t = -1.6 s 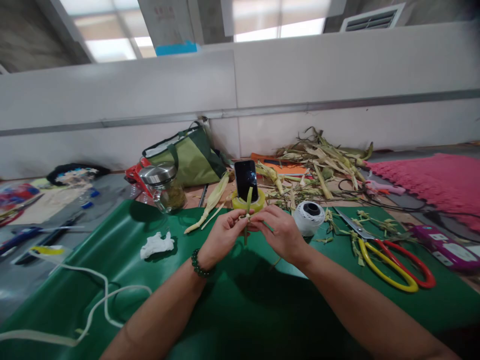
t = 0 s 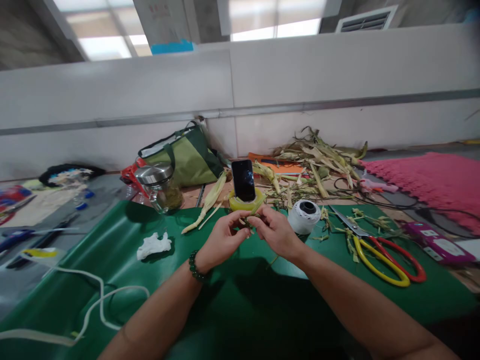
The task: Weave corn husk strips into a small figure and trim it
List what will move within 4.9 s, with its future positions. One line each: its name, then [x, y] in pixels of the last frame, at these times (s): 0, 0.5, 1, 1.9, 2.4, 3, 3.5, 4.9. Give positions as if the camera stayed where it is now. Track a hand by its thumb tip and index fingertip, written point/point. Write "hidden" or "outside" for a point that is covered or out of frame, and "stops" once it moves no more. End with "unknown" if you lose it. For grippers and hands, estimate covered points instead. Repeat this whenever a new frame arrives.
left hand: [254, 231]/[256, 216] [256, 222]/[254, 214] [247, 216]/[244, 210] [260, 225]/[257, 226] [255, 220]/[253, 221] [260, 225]/[260, 220] [253, 229]/[253, 207] [265, 231]/[250, 219]
right hand: [247, 217]/[256, 225] [247, 212]/[254, 223] [250, 223]/[243, 223] [257, 220]/[248, 217] [252, 224]/[244, 224] [252, 222]/[261, 226] [252, 223]/[254, 228] [247, 217]/[255, 223]

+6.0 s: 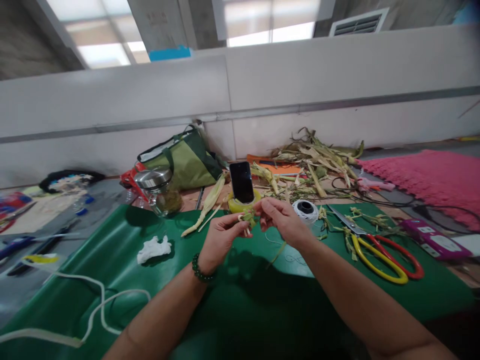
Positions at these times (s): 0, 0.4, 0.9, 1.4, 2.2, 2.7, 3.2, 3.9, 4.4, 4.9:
small woven corn husk figure: [248, 217] [249, 217] [249, 219] [246, 221] [259, 237] [251, 228] [240, 215] [243, 222] [228, 214] [240, 212]
left hand: [253, 222]/[251, 228] [256, 225]/[255, 228] [252, 226]/[251, 208] [253, 224]/[253, 228] [265, 246]/[263, 253] [263, 236]/[257, 241] [250, 223]/[245, 221] [251, 223]/[247, 224] [229, 206]/[229, 217] [246, 215]/[251, 216]
right hand: [257, 205]/[254, 214] [252, 213]/[260, 223] [261, 204]/[268, 215] [255, 215]/[259, 223] [253, 217]/[258, 224] [254, 216]/[262, 224] [242, 227]/[257, 247] [245, 232]/[261, 242] [265, 210]/[280, 225] [235, 228]/[239, 243]

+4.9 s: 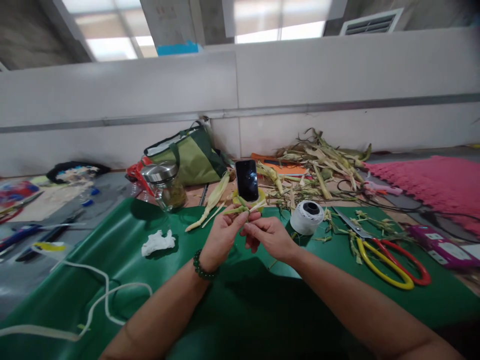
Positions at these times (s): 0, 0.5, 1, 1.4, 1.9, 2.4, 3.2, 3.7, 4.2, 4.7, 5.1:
small woven corn husk figure: [246, 209] [241, 212] [243, 218] [252, 232] [250, 228] [249, 235] [248, 237] [255, 248] [253, 265] [252, 246] [258, 267]
left hand: [253, 212]/[257, 214] [244, 206]/[247, 209] [255, 217]/[250, 217] [270, 237]/[264, 241] [256, 219]/[262, 231] [260, 231]/[259, 240] [249, 213]/[257, 249] [267, 248]/[253, 261] [265, 262]/[250, 276] [256, 243]/[255, 252] [260, 269]/[258, 279]
right hand: [241, 224]/[244, 240] [249, 227]/[260, 246] [250, 231]/[263, 244] [253, 222]/[273, 238] [255, 215]/[270, 236] [256, 215]/[271, 237] [250, 229]/[261, 247] [251, 265]/[276, 265] [261, 272]/[285, 289] [257, 250]/[268, 272] [260, 271]/[276, 287]

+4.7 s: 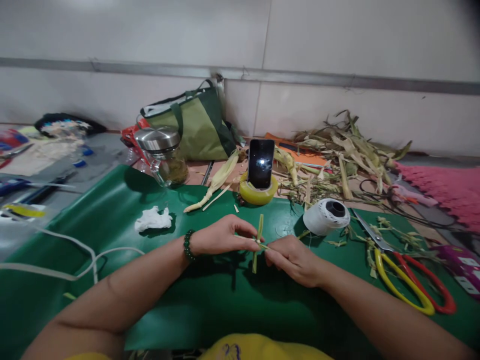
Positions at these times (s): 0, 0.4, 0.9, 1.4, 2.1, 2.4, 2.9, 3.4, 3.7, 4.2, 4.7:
small woven corn husk figure: [258, 243] [262, 268] [254, 255] [257, 262] [252, 233] [255, 240] [257, 228] [255, 231] [254, 250] [258, 223] [257, 240]
left hand: [265, 243]/[260, 250] [264, 272]/[260, 280] [264, 231]/[257, 261] [266, 269]/[250, 274] [258, 221]/[259, 241] [272, 253]/[262, 254] [259, 231]/[266, 230] [267, 239]/[260, 232] [269, 260]/[255, 264] [264, 233]/[263, 222] [273, 256]/[264, 250]
right hand: [264, 251]/[270, 272] [265, 276]/[279, 291] [268, 247]/[275, 268] [260, 276]/[268, 278] [273, 234]/[267, 254] [254, 257]/[265, 276] [273, 232]/[276, 247] [257, 246]/[267, 266] [256, 264]/[275, 283] [262, 237]/[262, 249] [251, 254]/[266, 276]

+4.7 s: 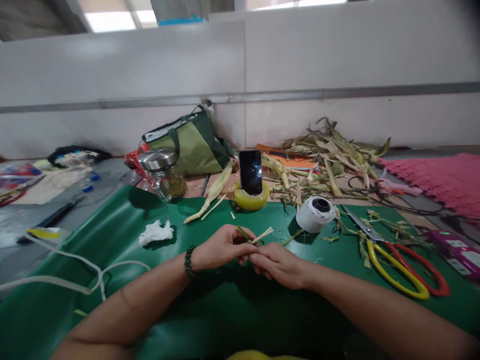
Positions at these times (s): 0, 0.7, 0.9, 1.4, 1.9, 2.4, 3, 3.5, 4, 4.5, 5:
small woven corn husk figure: [251, 240] [251, 244] [250, 245] [253, 245] [253, 255] [254, 226] [257, 251] [245, 228] [260, 198] [253, 193] [256, 200]
left hand: [265, 251]/[259, 249] [259, 243]/[257, 257] [252, 229]/[257, 249] [260, 256]/[261, 255] [260, 254]/[260, 257] [259, 236]/[261, 221] [271, 260]/[263, 266] [256, 226]/[251, 235] [256, 204]/[261, 203] [257, 201]/[258, 186] [262, 203]/[256, 196]
right hand: [246, 253]/[263, 274] [255, 263]/[277, 281] [253, 259]/[272, 282] [257, 254]/[273, 271] [258, 249]/[273, 267] [259, 236]/[259, 250] [256, 245]/[275, 260] [282, 208]/[282, 216] [265, 205]/[267, 209] [257, 200]/[256, 206] [257, 206]/[258, 208]

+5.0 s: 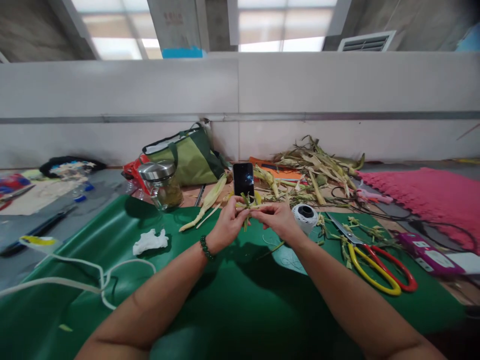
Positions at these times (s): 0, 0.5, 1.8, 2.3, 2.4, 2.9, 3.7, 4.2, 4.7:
left hand: [253, 210]/[249, 204] [254, 209]/[251, 201] [255, 209]/[262, 208] [255, 210]/[256, 197] [258, 213]/[257, 200] [255, 208]/[259, 203] [259, 220]/[260, 218] [260, 216]/[254, 214] [250, 209]/[248, 206]
right hand: [249, 212]/[250, 215] [251, 208]/[255, 215] [249, 210]/[254, 218] [252, 208]/[254, 214] [251, 209]/[257, 216] [255, 209]/[259, 218] [250, 217]/[254, 222] [250, 211]/[260, 218] [254, 220]/[251, 218]

